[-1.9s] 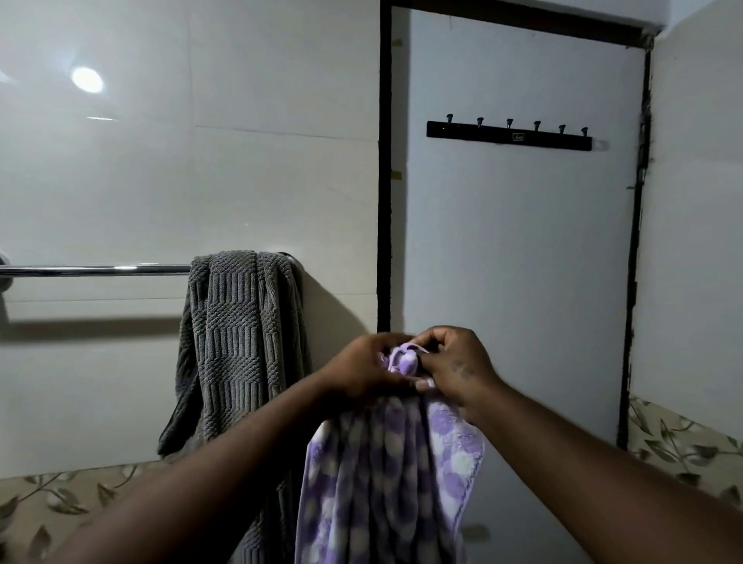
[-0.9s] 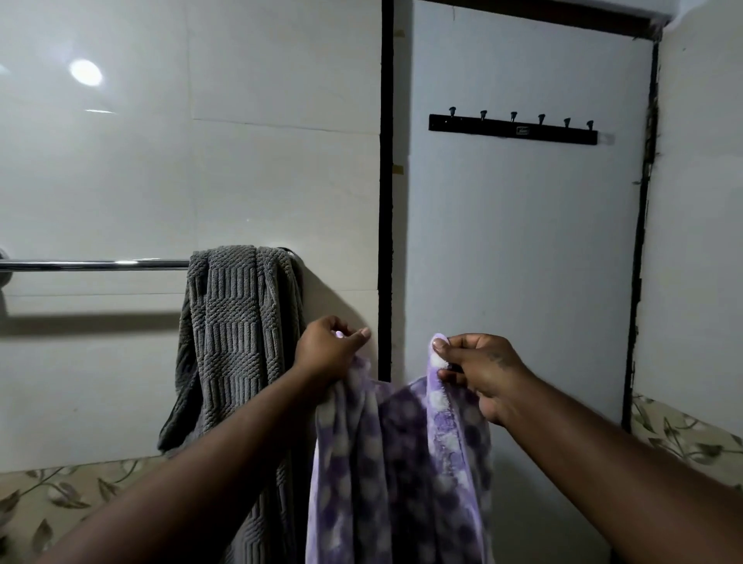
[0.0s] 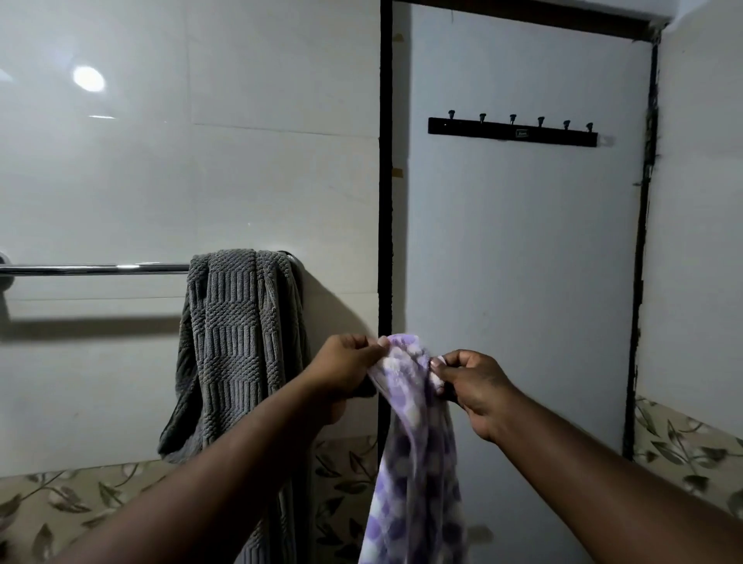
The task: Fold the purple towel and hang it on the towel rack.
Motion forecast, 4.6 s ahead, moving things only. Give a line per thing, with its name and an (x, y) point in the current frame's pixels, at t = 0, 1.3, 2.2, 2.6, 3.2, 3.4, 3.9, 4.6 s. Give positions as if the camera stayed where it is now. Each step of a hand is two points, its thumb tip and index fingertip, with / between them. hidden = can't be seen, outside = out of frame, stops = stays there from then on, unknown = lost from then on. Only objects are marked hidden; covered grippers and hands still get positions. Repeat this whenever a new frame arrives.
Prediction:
purple polka-dot towel: (416, 459) (397, 495) (445, 476) (452, 477) (442, 469) (441, 470) (452, 474) (424, 484)
left hand: (387, 343)/(387, 362) (407, 382)/(410, 379) (422, 375)/(414, 375) (436, 381)/(430, 381) (411, 387)/(419, 401) (416, 389)/(423, 402) (434, 442)/(427, 449) (421, 379)/(409, 380)
right hand: (432, 363)/(435, 371) (410, 376)/(402, 373) (441, 363)/(429, 371) (445, 354)/(436, 362) (441, 356)/(438, 357) (440, 348)/(434, 345) (452, 348)/(446, 350) (407, 377)/(434, 384)

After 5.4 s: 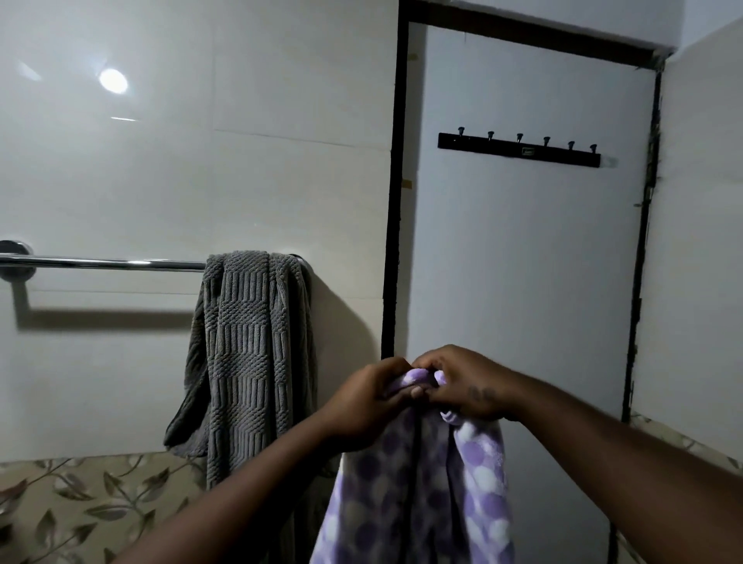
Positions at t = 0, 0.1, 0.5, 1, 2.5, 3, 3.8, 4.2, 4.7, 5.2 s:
purple polka-dot towel: (418, 488) (421, 490) (401, 496) (414, 482) (389, 490) (398, 499) (409, 497) (416, 472) (437, 449) (437, 445)
left hand: (421, 388)/(410, 391) (414, 396)/(406, 393) (415, 382)/(418, 377) (392, 412)/(380, 414) (398, 384)/(388, 384) (401, 396)/(391, 385) (419, 408)/(413, 404) (417, 401)/(400, 364) (398, 441)/(369, 430) (363, 445)/(348, 432)
right hand: (416, 396)/(416, 396) (426, 386)/(423, 389) (412, 416)/(382, 362) (448, 397)/(434, 368) (397, 368)/(403, 374) (394, 395)/(407, 390) (437, 396)/(437, 388) (448, 347)/(442, 340) (473, 320)/(470, 313) (492, 319)/(491, 310)

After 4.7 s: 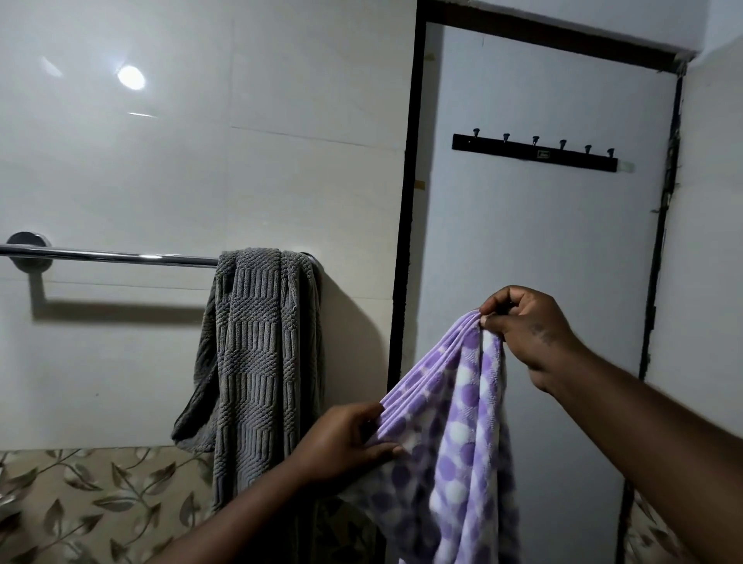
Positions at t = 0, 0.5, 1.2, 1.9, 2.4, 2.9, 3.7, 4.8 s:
purple polka-dot towel: (447, 454) (446, 450) (419, 457) (418, 455) (419, 458) (414, 478) (414, 468) (439, 506)
left hand: (407, 444)/(378, 432) (371, 446)/(356, 433) (339, 378)/(320, 378) (343, 347)/(338, 343) (314, 332)/(307, 354) (339, 342)/(341, 371) (333, 345)/(334, 356) (431, 385)/(428, 406)
right hand: (485, 324)/(483, 317) (505, 324)/(504, 314) (523, 360)/(528, 349) (527, 362)/(531, 349) (526, 349)/(537, 335) (510, 379)/(514, 371) (529, 379)/(514, 381) (431, 384)/(432, 375)

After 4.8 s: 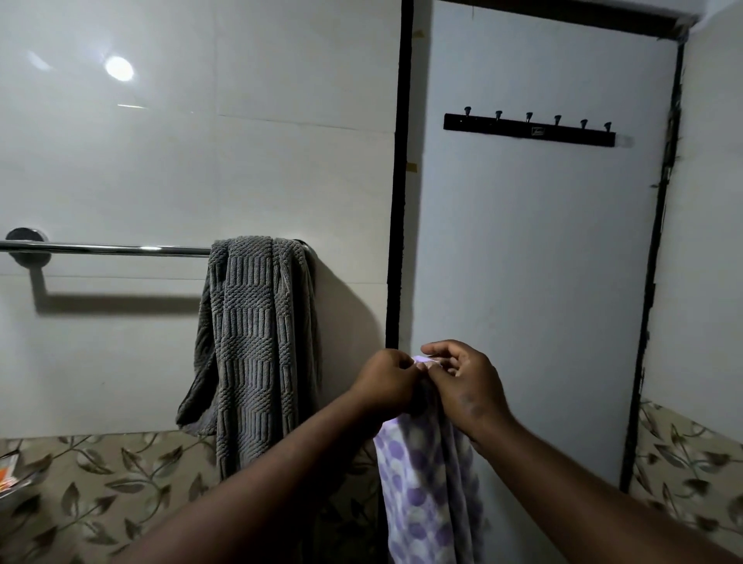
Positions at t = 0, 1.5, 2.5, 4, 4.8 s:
purple polka-dot towel: (430, 479) (400, 454) (185, 359) (115, 334) (120, 347)
left hand: (422, 364)/(419, 385) (433, 310)/(393, 287) (111, 223)/(117, 217) (104, 245)/(107, 247) (106, 230)/(103, 246)
right hand: (422, 363)/(423, 355) (447, 313)/(436, 313) (220, 188)/(232, 207) (45, 216)/(95, 218) (61, 214)/(86, 267)

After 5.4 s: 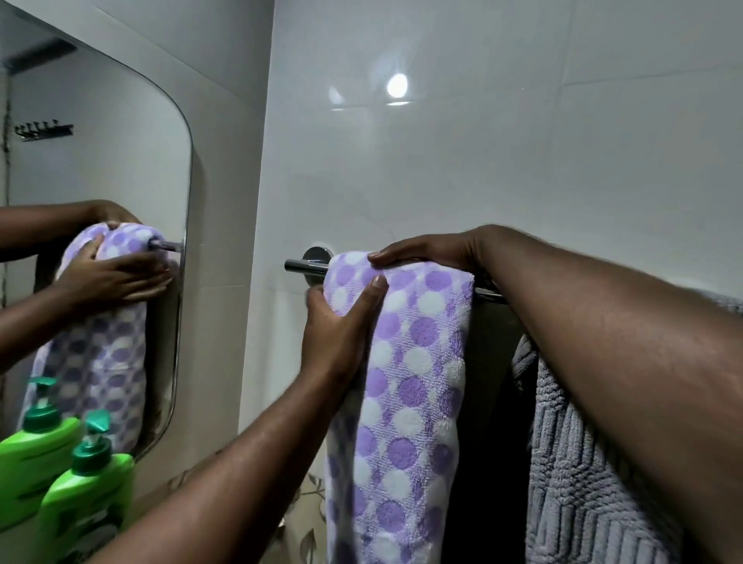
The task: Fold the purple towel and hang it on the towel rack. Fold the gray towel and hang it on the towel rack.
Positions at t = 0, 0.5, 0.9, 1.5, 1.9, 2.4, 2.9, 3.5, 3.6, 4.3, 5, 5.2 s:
purple polka-dot towel: (401, 401) (378, 425) (380, 447) (406, 490) stops
gray textured towel: (592, 483) (592, 483) (592, 483) (585, 503) (586, 548) outside outside outside outside outside outside outside
left hand: (381, 280)/(345, 283) (383, 329)/(367, 294) (366, 375)/(331, 296) (621, 390)/(565, 349) outside/(706, 432) outside unknown
right hand: (373, 264)/(374, 299) (369, 270)/(390, 300) (427, 268)/(435, 259) (584, 347)/(613, 286) (656, 387)/(739, 307) outside unknown

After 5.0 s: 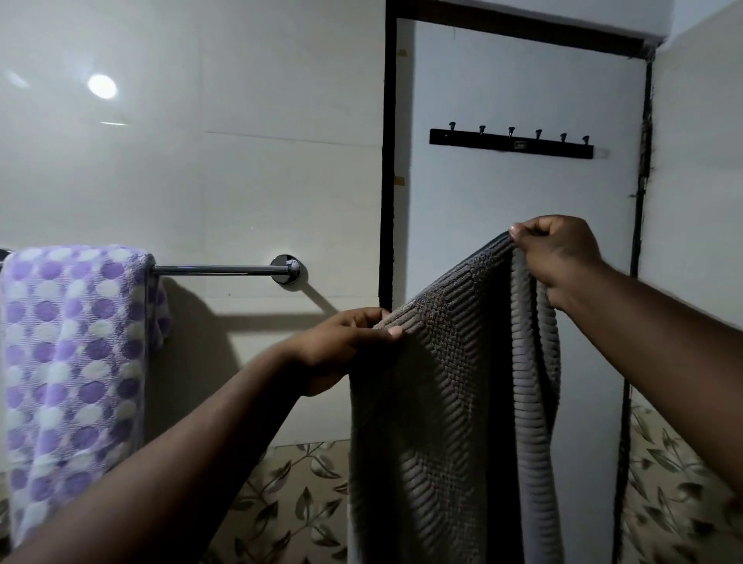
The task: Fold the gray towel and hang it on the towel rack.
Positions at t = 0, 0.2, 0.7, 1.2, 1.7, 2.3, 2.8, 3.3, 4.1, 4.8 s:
gray textured towel: (459, 413) (463, 419) (427, 443) (440, 424) (441, 441) (423, 426) (431, 435) (453, 421) (436, 435) (413, 439)
left hand: (401, 333)/(403, 338) (376, 319)/(379, 324) (409, 304)/(406, 295) (380, 341)/(390, 346) (413, 314)/(407, 317) (382, 333)/(377, 338) (391, 340)/(384, 342) (414, 340)/(417, 344) (398, 337)/(398, 353) (373, 336)/(370, 354)
right hand: (507, 224)/(506, 237) (531, 231)/(529, 248) (410, 319)/(407, 319) (458, 266)/(460, 281) (432, 329)/(404, 302) (450, 294)/(455, 290) (422, 297)/(420, 299) (426, 290)/(422, 291) (457, 307)/(448, 306) (424, 307)/(426, 301)

